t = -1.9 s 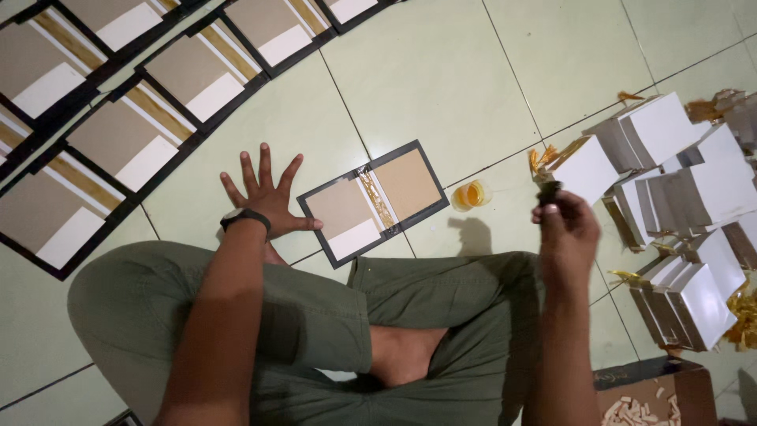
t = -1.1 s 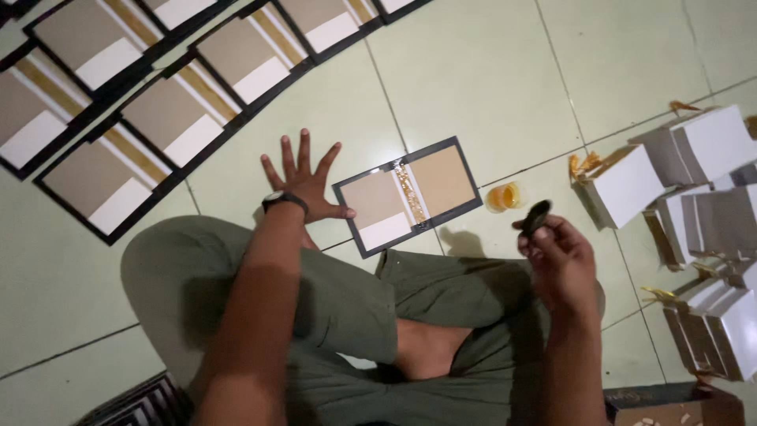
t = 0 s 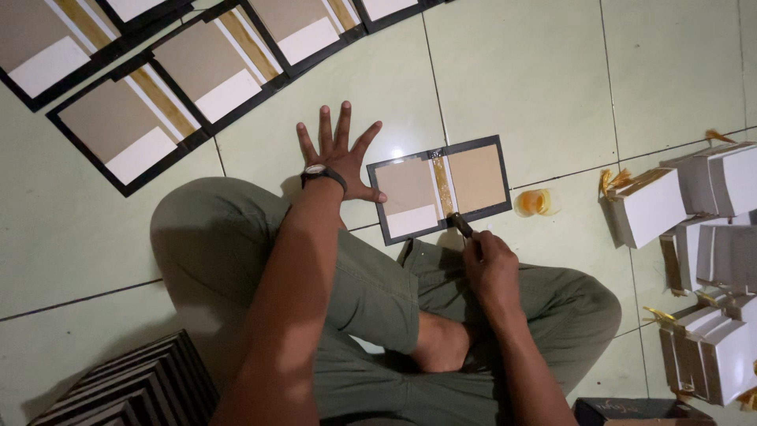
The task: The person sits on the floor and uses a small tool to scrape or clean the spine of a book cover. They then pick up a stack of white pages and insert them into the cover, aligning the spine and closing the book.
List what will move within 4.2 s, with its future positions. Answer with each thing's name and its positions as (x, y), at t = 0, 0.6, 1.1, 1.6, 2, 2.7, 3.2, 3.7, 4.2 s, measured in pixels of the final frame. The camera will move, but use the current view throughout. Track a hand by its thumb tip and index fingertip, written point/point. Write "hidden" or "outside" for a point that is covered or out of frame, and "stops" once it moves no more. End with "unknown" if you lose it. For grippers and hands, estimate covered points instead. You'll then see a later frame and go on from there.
small black scraper tool: (461, 225) (460, 228) (457, 230) (453, 214) (459, 201) (463, 167) (449, 160) (446, 161) (489, 198)
right hand: (472, 242)/(473, 238) (471, 245)/(471, 240) (467, 245)/(465, 241) (465, 224)/(463, 221) (469, 215)/(468, 210) (474, 179)/(474, 171) (460, 167)/(461, 167) (457, 170)/(457, 169) (506, 209)/(506, 205)

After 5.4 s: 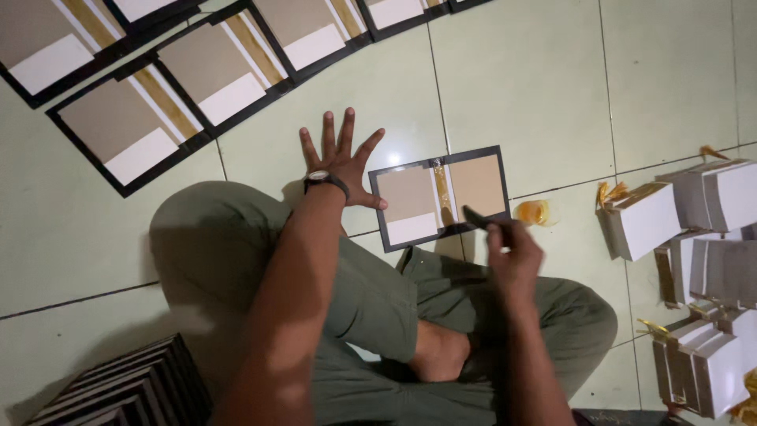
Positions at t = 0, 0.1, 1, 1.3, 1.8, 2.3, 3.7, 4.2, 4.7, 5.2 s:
small black scraper tool: (475, 218) (512, 217) (549, 211) (549, 209) (557, 210) (582, 214) hidden hidden (341, 111) (383, 137)
black-edged book cover: (440, 198) (440, 198) (440, 198) (445, 188) (445, 178) (436, 150) outside outside outside outside
left hand: (389, 207)/(380, 130) (389, 208)/(380, 130) (383, 211)/(384, 141) (380, 225)/(379, 149) (388, 202)/(368, 126) (396, 154)/(383, 135) outside outside outside outside
right hand: (493, 229)/(493, 225) (537, 224)/(534, 220) (580, 221)/(568, 224) (578, 221)/(555, 228) (583, 228)/(569, 228) (586, 243)/(586, 232) unknown

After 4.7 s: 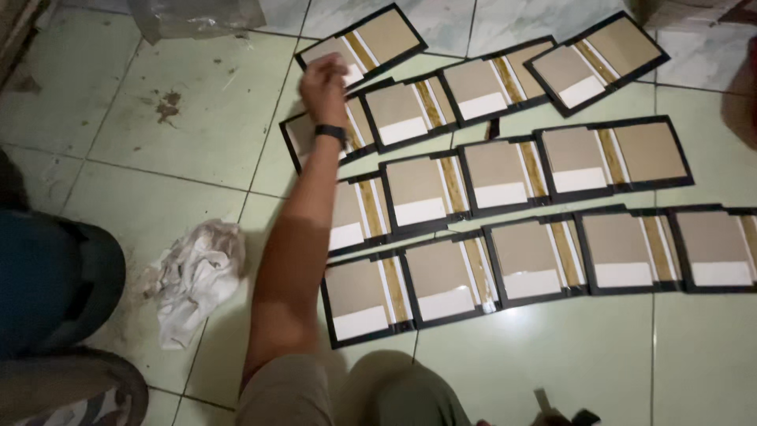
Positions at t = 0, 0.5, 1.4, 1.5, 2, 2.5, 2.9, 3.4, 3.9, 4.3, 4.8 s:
small black scraper tool: (583, 418) (591, 413) outside outside outside outside stops
black-edged book cover: (361, 50) (379, 36) stops
left hand: (341, 70)/(337, 56) outside/(740, 286) outside outside outside outside outside outside outside outside outside
right hand: (497, 398)/(527, 393) outside/(584, 420) outside outside outside outside outside outside outside outside outside

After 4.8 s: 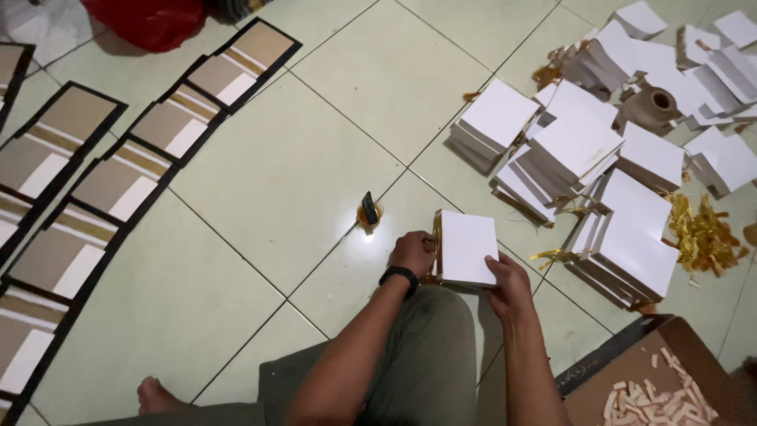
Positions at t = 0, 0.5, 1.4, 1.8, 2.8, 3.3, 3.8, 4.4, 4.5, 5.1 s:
black-edged book cover: (19, 336) (19, 336) (19, 336) (19, 336) (19, 336) (31, 375) (9, 385) outside outside (259, 281)
white page block with gold spine: (467, 248) (467, 248) (495, 232) (467, 262) hidden hidden (314, 316) (311, 322) (318, 321) (368, 299)
left hand: (433, 250)/(431, 242) (429, 257)/(430, 233) (479, 244)/(473, 221) (444, 282)/(432, 249) outside outside outside outside outside (181, 332)/(165, 315)
right hand: (481, 252)/(487, 246) (487, 257)/(487, 249) (506, 247)/(507, 244) (483, 262)/(477, 244) unknown

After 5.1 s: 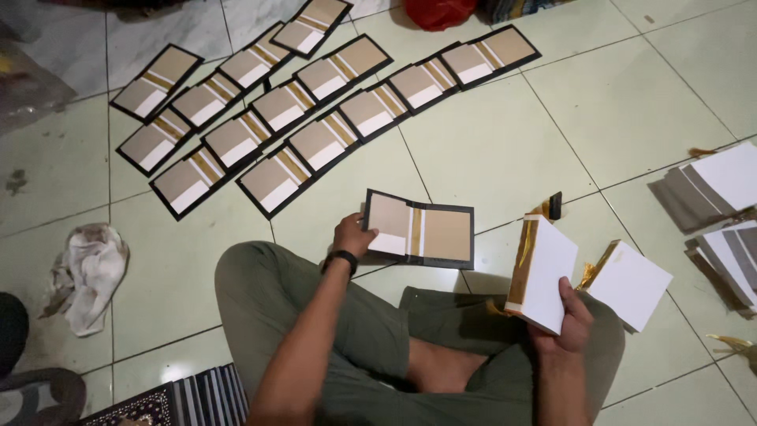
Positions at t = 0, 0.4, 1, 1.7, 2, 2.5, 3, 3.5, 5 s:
black-edged book cover: (419, 231) (462, 232) (461, 237) (420, 233) stops
white page block with gold spine: (543, 275) (551, 274) (549, 275) (461, 280) (460, 296) (469, 296) (505, 295) (536, 283) (472, 241)
left hand: (377, 230)/(369, 214) (441, 215)/(440, 213) (428, 212)/(435, 219) (475, 291)/(444, 258) (447, 299)/(453, 263) (445, 293)/(461, 276) (465, 287)/(445, 254) (470, 311)/(473, 287) (444, 260)/(445, 267)
right hand: (564, 282)/(549, 264) (567, 284)/(561, 255) (571, 283)/(555, 258) (476, 304)/(489, 277) (469, 309)/(466, 291) (499, 303)/(482, 295) (520, 303)/(531, 288) (558, 305)/(597, 255) (470, 209)/(472, 199)

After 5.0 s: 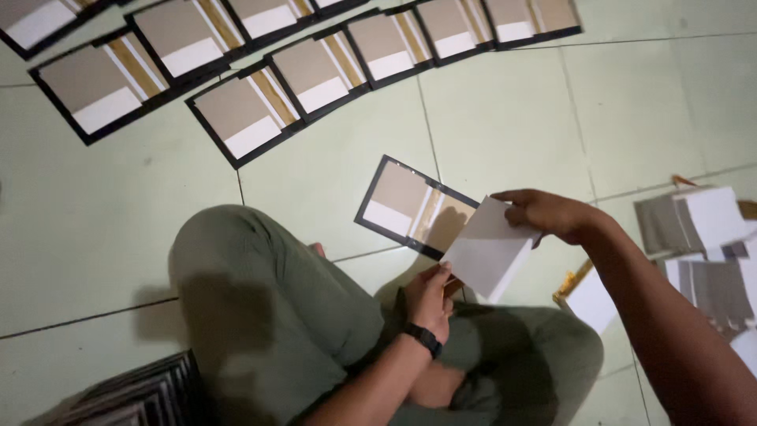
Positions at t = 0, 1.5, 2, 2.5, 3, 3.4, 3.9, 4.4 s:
white page block with gold spine: (491, 248) (452, 223) stops
left hand: (452, 261)/(451, 268) (422, 254)/(422, 253) (420, 250)/(424, 252) (420, 252)/(423, 253) (421, 255)/(425, 255) (423, 256)/(427, 256) (422, 254)/(425, 254) (422, 258)/(423, 264)
right hand: (506, 218)/(497, 198) (449, 185)/(436, 187) (448, 185)/(437, 188) (446, 183)/(436, 190) (444, 185)/(436, 192) (442, 184)/(438, 188) (444, 183)/(438, 193) (447, 184)/(440, 199)

